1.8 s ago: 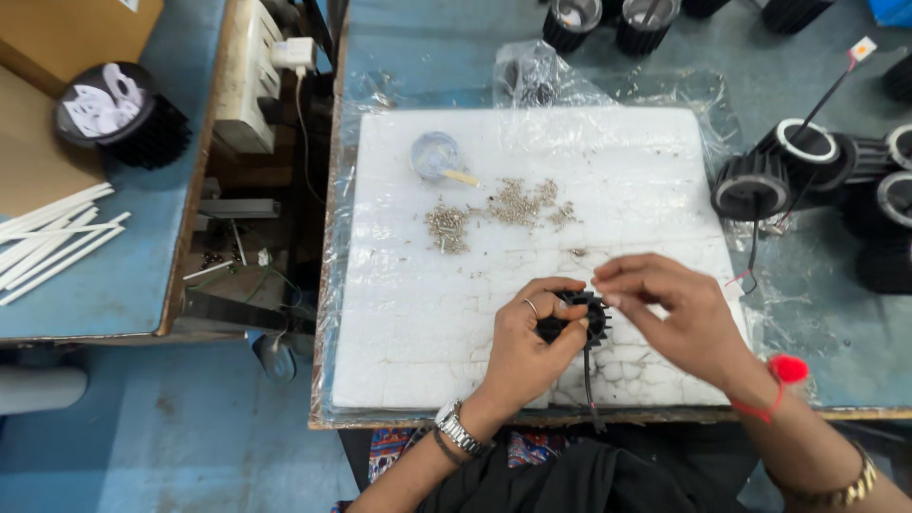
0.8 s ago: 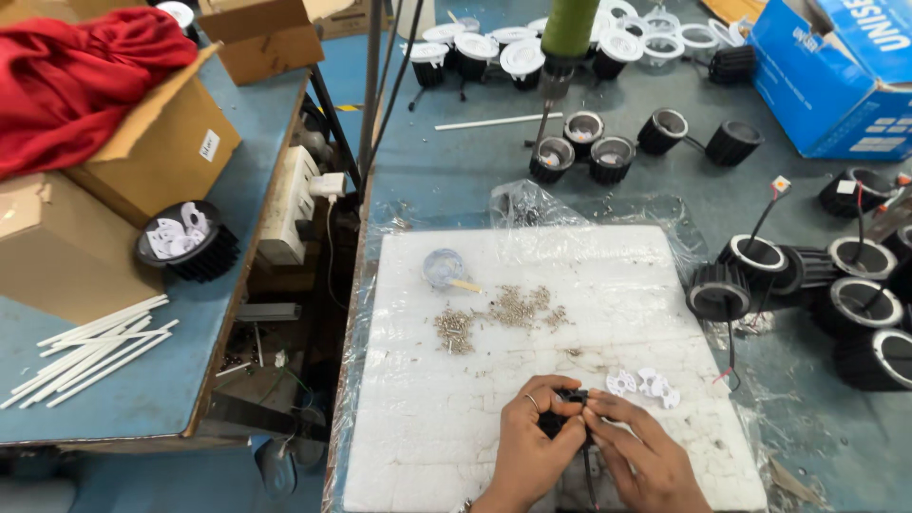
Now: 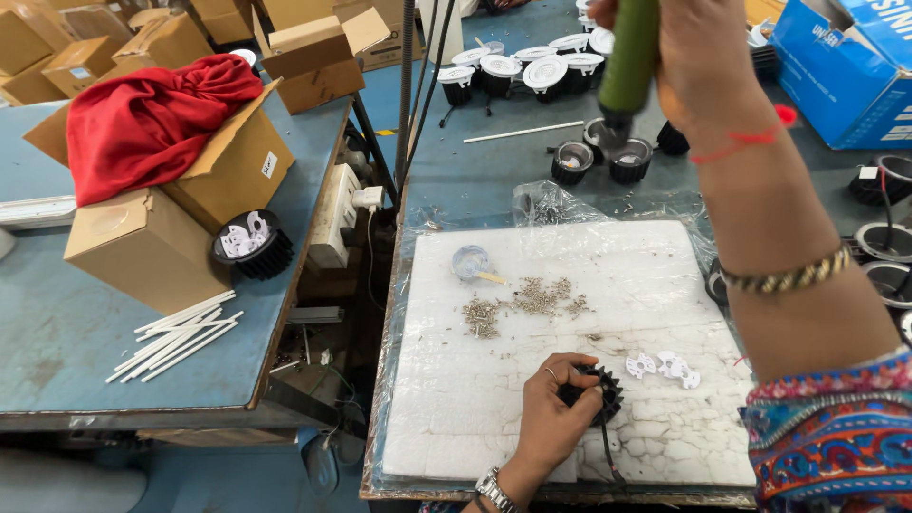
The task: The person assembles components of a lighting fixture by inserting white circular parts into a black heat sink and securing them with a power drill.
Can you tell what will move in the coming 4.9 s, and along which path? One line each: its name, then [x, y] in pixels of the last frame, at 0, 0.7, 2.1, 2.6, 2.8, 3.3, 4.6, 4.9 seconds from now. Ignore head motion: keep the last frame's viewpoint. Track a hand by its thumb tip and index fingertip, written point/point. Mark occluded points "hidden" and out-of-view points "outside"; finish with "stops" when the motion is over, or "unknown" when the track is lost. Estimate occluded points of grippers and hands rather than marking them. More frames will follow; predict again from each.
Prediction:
black finned heat sink with cable: [593, 395] [597, 392] [593, 390] [594, 391] [594, 391] [598, 399] [590, 421] [582, 427]
green electric screwdriver: [630, 60] [790, 280] [756, 300] [750, 268] [752, 269] [732, 271] [814, 221] [818, 145]
left hand: [594, 391]/[591, 393] [594, 395]/[589, 391] [597, 395]/[594, 398] [598, 392]/[589, 392] [599, 393]/[591, 391] [595, 397]/[599, 384] [625, 462]/[599, 388] [593, 477]/[610, 387]
right hand: outside outside/[753, 257] [852, 349]/[701, 302] [836, 313]/[673, 268] [819, 326]/[664, 279] [816, 316]/[662, 255] outside/[770, 209] [863, 190]/[746, 178]

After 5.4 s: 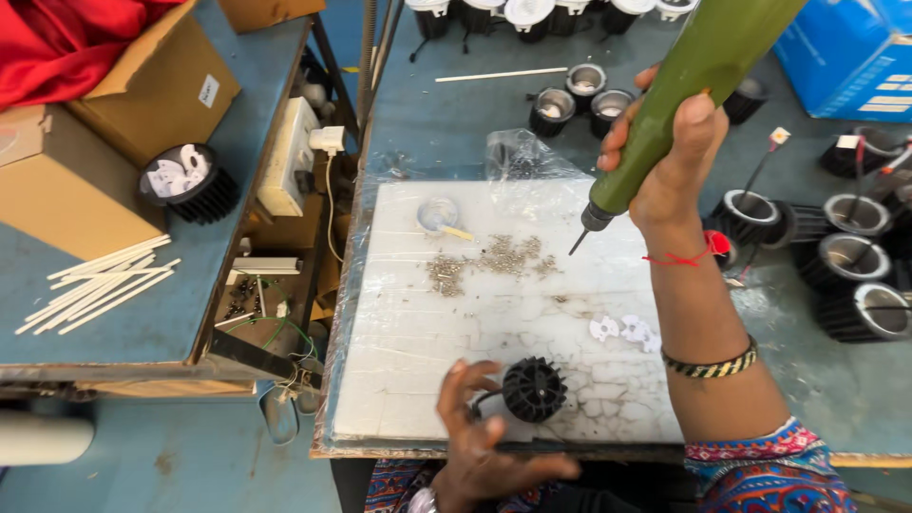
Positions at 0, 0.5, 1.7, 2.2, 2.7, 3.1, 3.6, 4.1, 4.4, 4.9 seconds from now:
green electric screwdriver: [684, 86] [674, 115] [757, 78] [733, 114] [731, 119] [744, 110] [713, 120] [738, 110] [777, 98] [776, 199]
left hand: [561, 456]/[495, 410] [519, 270]/[516, 253] [521, 311]/[511, 307] [544, 343]/[522, 336] [545, 340]/[524, 333] [543, 338]/[528, 331] [541, 336]/[526, 329] [517, 334]/[515, 317] [504, 422]/[505, 334] [535, 402]/[524, 349]
right hand: [710, 114]/[642, 94] [704, 140]/[623, 138] [800, 130]/[639, 115] [779, 180]/[618, 143] [790, 185]/[621, 149] [785, 180]/[624, 137] [749, 187]/[603, 140] [787, 172]/[628, 130] [815, 151]/[659, 114] outside/[744, 202]

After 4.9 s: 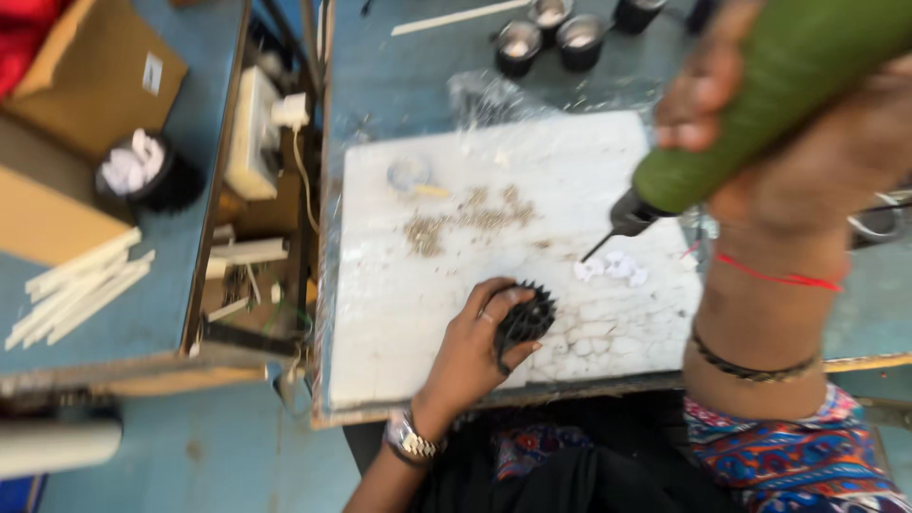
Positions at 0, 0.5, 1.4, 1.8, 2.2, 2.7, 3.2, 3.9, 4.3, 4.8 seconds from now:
black finned heat sink with cable: [524, 316] [522, 307] [518, 295] [522, 298] [525, 296] stops
green electric screwdriver: [784, 93] [667, 228] [670, 209] [642, 192] [621, 196] [618, 195] [618, 193] [634, 204] [640, 141] [632, 117]
left hand: [530, 344]/[516, 293] [525, 320]/[530, 288] [529, 316]/[519, 289] [526, 300]/[519, 285] [529, 301]/[522, 286] [531, 301]/[522, 287] [530, 295]/[519, 282] [523, 292]/[516, 281] [548, 312]/[513, 279] [545, 323]/[529, 264]
right hand: outside/[746, 103] [833, 197]/[674, 176] [816, 170]/[679, 139] [759, 183]/[644, 141] [734, 182]/[628, 132] [695, 218]/[592, 152] [716, 246]/[573, 174] [674, 205]/[578, 190] [765, 205]/[597, 133] [779, 158]/[581, 126]

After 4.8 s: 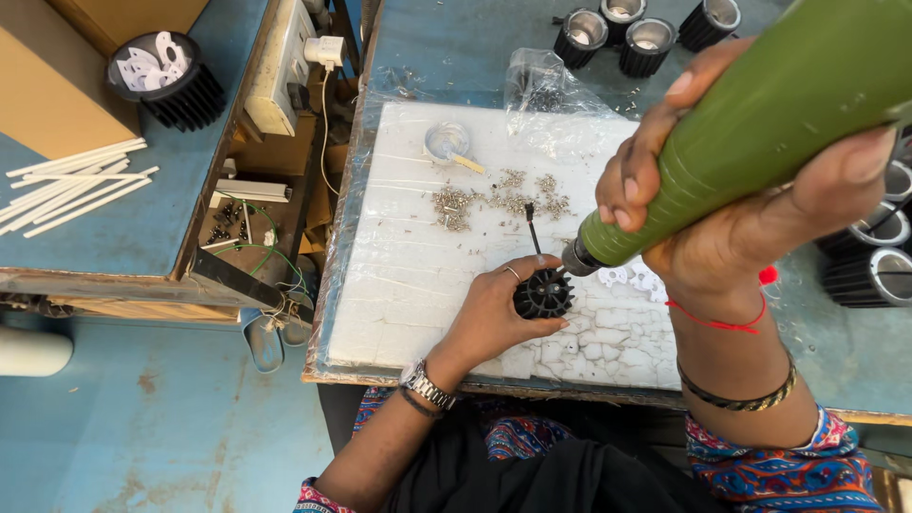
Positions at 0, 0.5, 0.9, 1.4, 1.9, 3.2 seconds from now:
green electric screwdriver: [748, 121] [732, 137] [726, 132] [710, 150] [684, 150] outside
right hand: outside/[677, 125] [858, 201]/[656, 118] [873, 201]/[662, 129] [876, 189]/[681, 130] [818, 212]/[634, 133] outside

